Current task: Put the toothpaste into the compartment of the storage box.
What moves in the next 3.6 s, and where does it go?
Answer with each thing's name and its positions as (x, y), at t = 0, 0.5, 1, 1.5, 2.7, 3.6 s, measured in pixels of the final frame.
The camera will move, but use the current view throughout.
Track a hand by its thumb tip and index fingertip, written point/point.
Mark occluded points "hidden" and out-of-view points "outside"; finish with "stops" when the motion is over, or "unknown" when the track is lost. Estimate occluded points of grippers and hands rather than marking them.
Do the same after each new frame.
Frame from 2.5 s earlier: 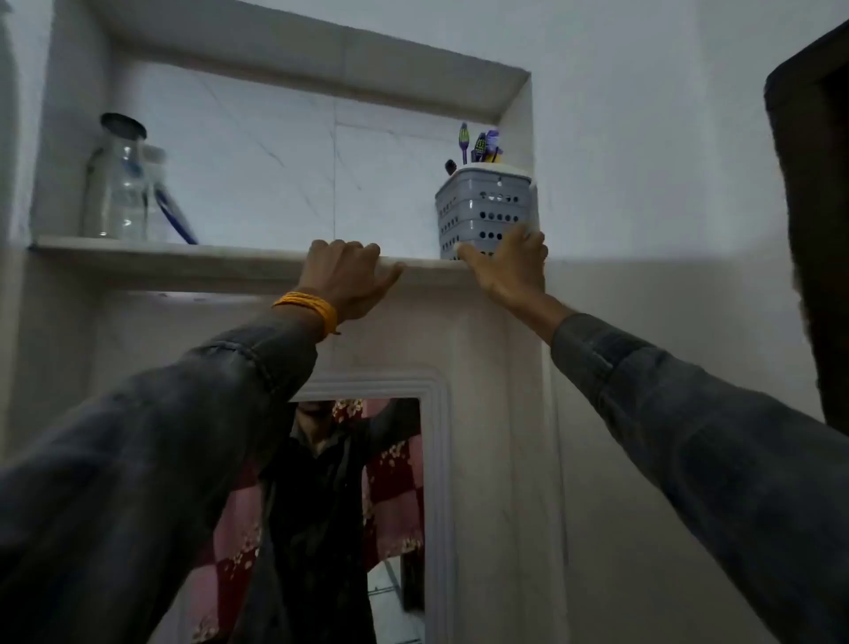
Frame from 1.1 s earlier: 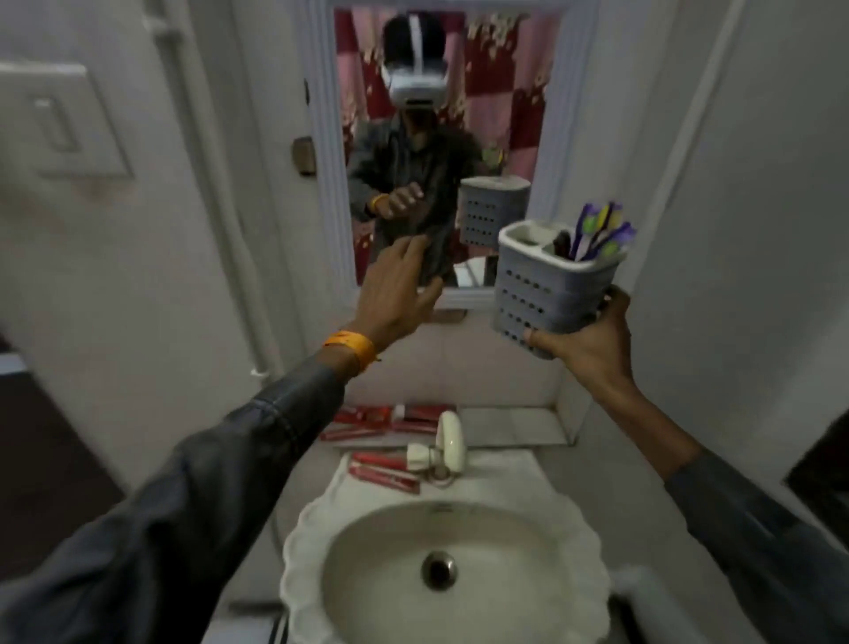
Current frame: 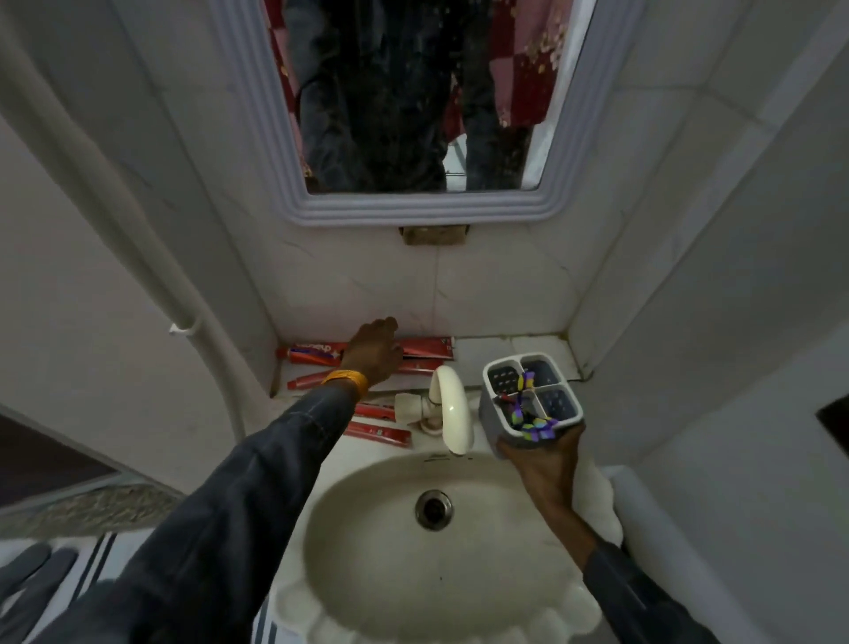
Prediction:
wide red toothpaste tube: (424, 348) (432, 346) (454, 300) (506, 350) (506, 380) (505, 382)
slim red toothpaste tube: (419, 367) (419, 367) (419, 367) (419, 367) (476, 316) hidden
left hand: (400, 349)/(394, 325) (434, 354)/(423, 343) (463, 327)/(455, 310) (510, 352)/(502, 343) (482, 338)/(477, 321) (362, 351)/(356, 331)

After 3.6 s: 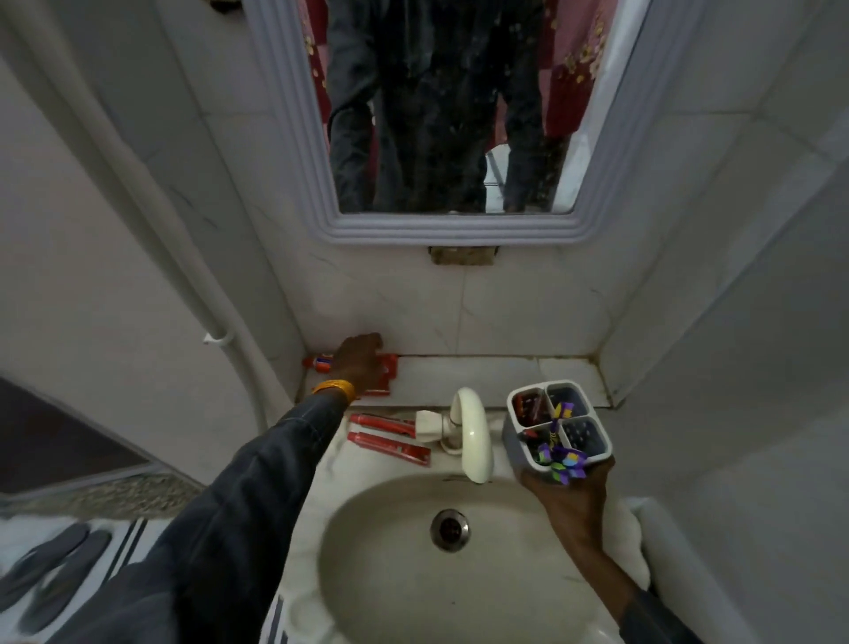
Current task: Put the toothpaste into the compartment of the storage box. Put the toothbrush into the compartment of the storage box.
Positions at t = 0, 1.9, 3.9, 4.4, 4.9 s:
grey perforated toothbrush storage box: (556, 432) (526, 428) hidden (552, 433) (550, 434)
large red Closeup toothpaste tube: (350, 364) (544, 346) hidden (564, 399) (562, 400)
slim red toothpaste tube: (371, 390) (371, 390) (566, 379) hidden hidden
left hand: (386, 365)/(381, 344) (549, 320)/(535, 311) (556, 386)/(568, 373) (403, 429)/(398, 421) (377, 436)/(384, 418)
right hand: (517, 477)/(574, 437) (494, 467)/(539, 437) unknown

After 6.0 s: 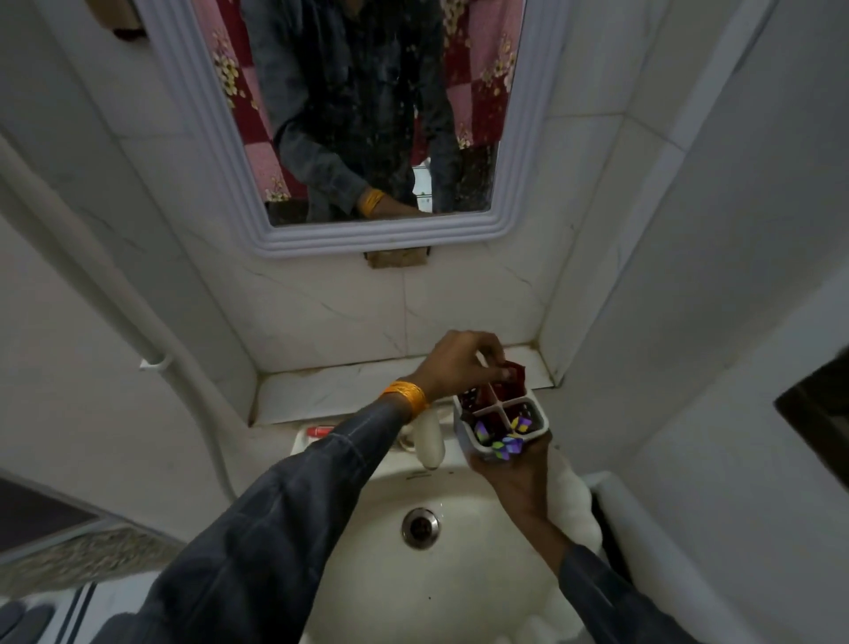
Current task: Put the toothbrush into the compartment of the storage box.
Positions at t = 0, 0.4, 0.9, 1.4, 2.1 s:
grey perforated toothbrush storage box: (500, 421) (500, 417) (499, 416) (500, 423) (508, 390)
large red Closeup toothpaste tube: (509, 382) (508, 382) (507, 382) (512, 370) (521, 351)
small red toothpaste tube: (321, 432) (356, 431) (350, 368) (505, 372) hidden
left hand: (502, 374)/(497, 363) (350, 436)/(352, 424) (367, 384)/(355, 366) (513, 396)/(514, 373) (450, 337)/(441, 317)
right hand: (466, 456)/(508, 422) (465, 458)/(512, 423) (466, 458)/(509, 427) (461, 452)/(509, 420) (473, 424)/(534, 399)

